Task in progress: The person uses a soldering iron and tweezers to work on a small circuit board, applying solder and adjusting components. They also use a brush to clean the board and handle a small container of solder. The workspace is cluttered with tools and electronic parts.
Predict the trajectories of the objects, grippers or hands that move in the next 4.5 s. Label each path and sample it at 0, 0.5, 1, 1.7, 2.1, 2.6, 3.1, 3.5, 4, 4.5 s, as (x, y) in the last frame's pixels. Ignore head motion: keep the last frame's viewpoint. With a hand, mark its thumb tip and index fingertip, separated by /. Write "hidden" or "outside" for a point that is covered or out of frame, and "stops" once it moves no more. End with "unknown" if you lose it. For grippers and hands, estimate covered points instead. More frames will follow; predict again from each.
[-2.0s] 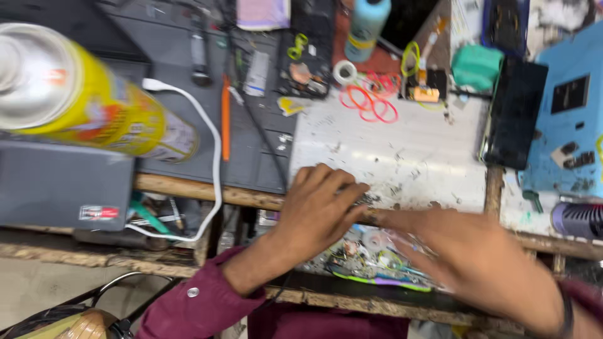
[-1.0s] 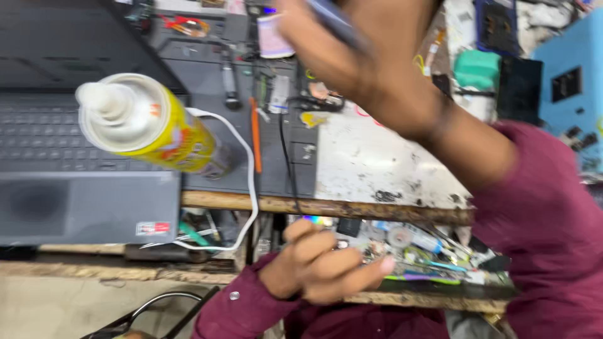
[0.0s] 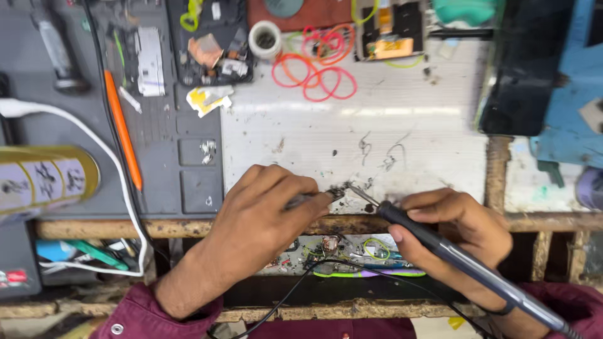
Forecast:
soldering iron: (460, 261) (433, 252) (421, 253) stops
right hand: (398, 231)/(420, 216) (388, 229)/(411, 222) (393, 240)/(412, 234) (391, 237)/(413, 232) (391, 239)/(412, 232) (390, 241)/(411, 231) (389, 242)/(411, 231) (388, 240)/(411, 233) (390, 239)/(413, 233) (390, 238)/(415, 236)

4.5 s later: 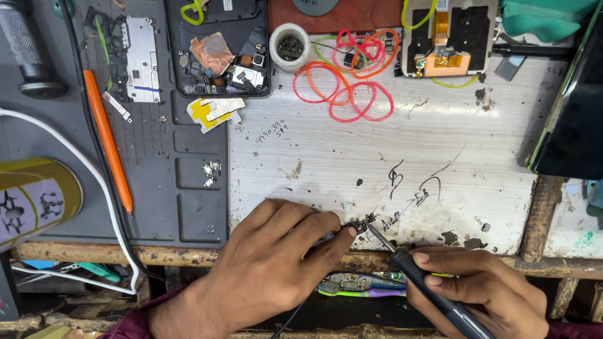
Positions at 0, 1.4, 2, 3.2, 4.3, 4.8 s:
soldering iron: (439, 298) outside outside (452, 313) (443, 302) (441, 302)
small white solder paste jar: (289, 47) (386, 226) (392, 234) (324, 170) stops
left hand: (322, 263)/(343, 236) (372, 251)/(399, 222) (377, 256)/(407, 229) (346, 274)/(343, 250) (348, 270)/(336, 244) (349, 270)/(335, 243)
right hand: (407, 276)/(438, 282) (443, 291)/(484, 283) (436, 283)/(473, 277) (409, 277)/(424, 271) (407, 280)/(417, 275) (408, 280)/(418, 275)

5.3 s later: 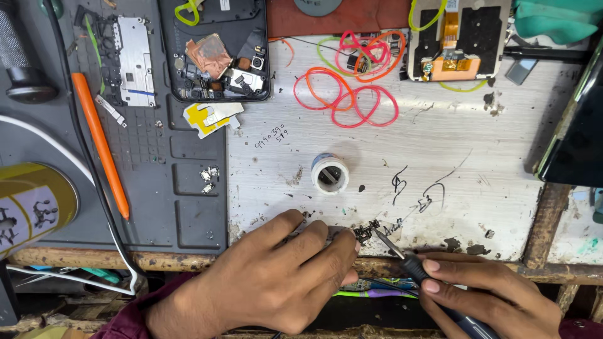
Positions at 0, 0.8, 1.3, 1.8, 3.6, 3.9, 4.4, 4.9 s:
soldering iron: (447, 304) (440, 301) (459, 302) (476, 275) hidden outside (591, 317) (538, 300)
small black circuit board: (361, 233) (361, 234) (363, 239) (352, 218) stops
left hand: (350, 275)/(335, 244) (347, 276)/(334, 241) (351, 274)/(336, 242) (344, 305)/(312, 296) outside outside (391, 289)/(412, 271) (376, 295)/(395, 277)
right hand: (418, 292)/(425, 285) (417, 297)/(420, 287) (426, 282)/(442, 276) (448, 278)/(483, 276) unknown

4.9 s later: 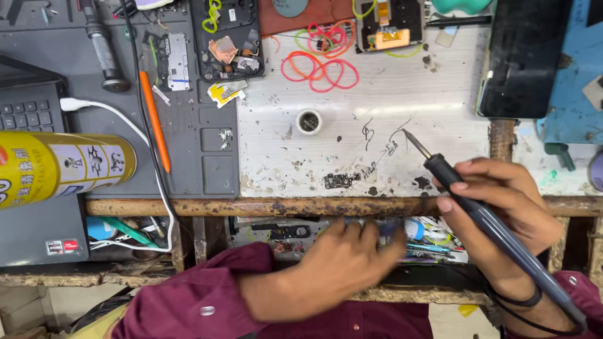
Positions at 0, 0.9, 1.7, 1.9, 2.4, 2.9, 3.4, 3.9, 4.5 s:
soldering iron: (490, 224) (449, 228) (433, 224) (431, 227) (432, 228) (434, 230) (424, 233) (422, 229) (429, 230)
dark blue flux syringe: (388, 229) (287, 175) (296, 170) (296, 171) (299, 173) hidden hidden hidden hidden
left hand: (369, 256)/(383, 237) (260, 156)/(246, 181) (269, 162)/(255, 189) (268, 163)/(255, 189) (272, 168)/(258, 191) (323, 249)/(329, 227) (318, 196)/(326, 176) (318, 191)/(325, 172) (318, 189)/(326, 168)
right hand: (442, 198)/(457, 185) (415, 217)/(438, 206) (403, 220)/(423, 208) (403, 224)/(420, 210) (402, 223)/(418, 209) (404, 231)/(412, 212) (404, 240)/(410, 216) (402, 235)/(407, 214) (411, 239)/(421, 217)

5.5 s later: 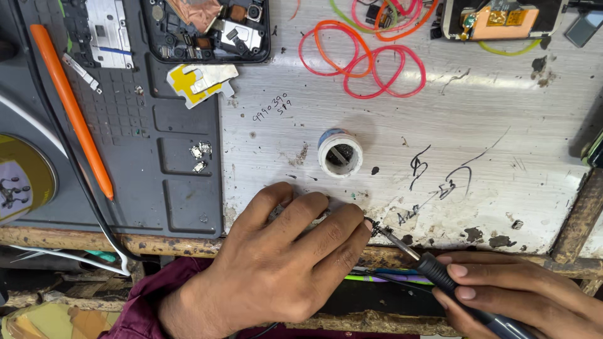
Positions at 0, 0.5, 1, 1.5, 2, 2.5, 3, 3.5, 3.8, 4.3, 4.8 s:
soldering iron: (464, 297) (468, 295) (468, 295) (466, 295) (471, 298) (467, 297) (468, 299) (496, 302) (510, 295) (501, 288) (516, 291)
small black circuit board: (374, 227) (376, 226) (374, 227) (373, 225) (374, 227) (373, 227) (374, 228) (364, 235) (358, 240) (348, 248) (345, 246)
left hand: (343, 258)/(356, 227) (343, 260)/(357, 227) (342, 259)/(357, 226) (342, 259)/(356, 226) (342, 260)/(357, 227) (342, 258)/(356, 226) (343, 260)/(357, 229) (346, 257)/(361, 222) (335, 250)/(355, 216) (331, 251)/(347, 218) (332, 250)/(345, 214)
right hand: (437, 297)/(460, 282) (438, 297)/(461, 283) (443, 302)/(462, 284) (443, 300)/(461, 282) (444, 300)/(464, 286) (447, 305)/(461, 286) (446, 304)/(460, 285) (461, 298)/(486, 283) (467, 283)/(492, 264) (448, 272)/(463, 258) (483, 262)/(463, 269)

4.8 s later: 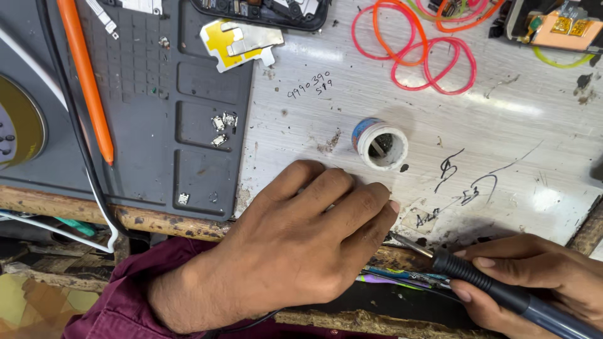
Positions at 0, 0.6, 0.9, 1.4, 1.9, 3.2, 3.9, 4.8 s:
soldering iron: (511, 297) (497, 302) (499, 301) (500, 302) (500, 303) (485, 303) stops
right hand: (481, 266)/(460, 272) (462, 259)/(476, 242) (468, 276)/(464, 264) (459, 277)/(475, 263) (452, 277)/(473, 260) (455, 295)/(466, 278) (485, 305)/(470, 285) (482, 308)/(472, 290)

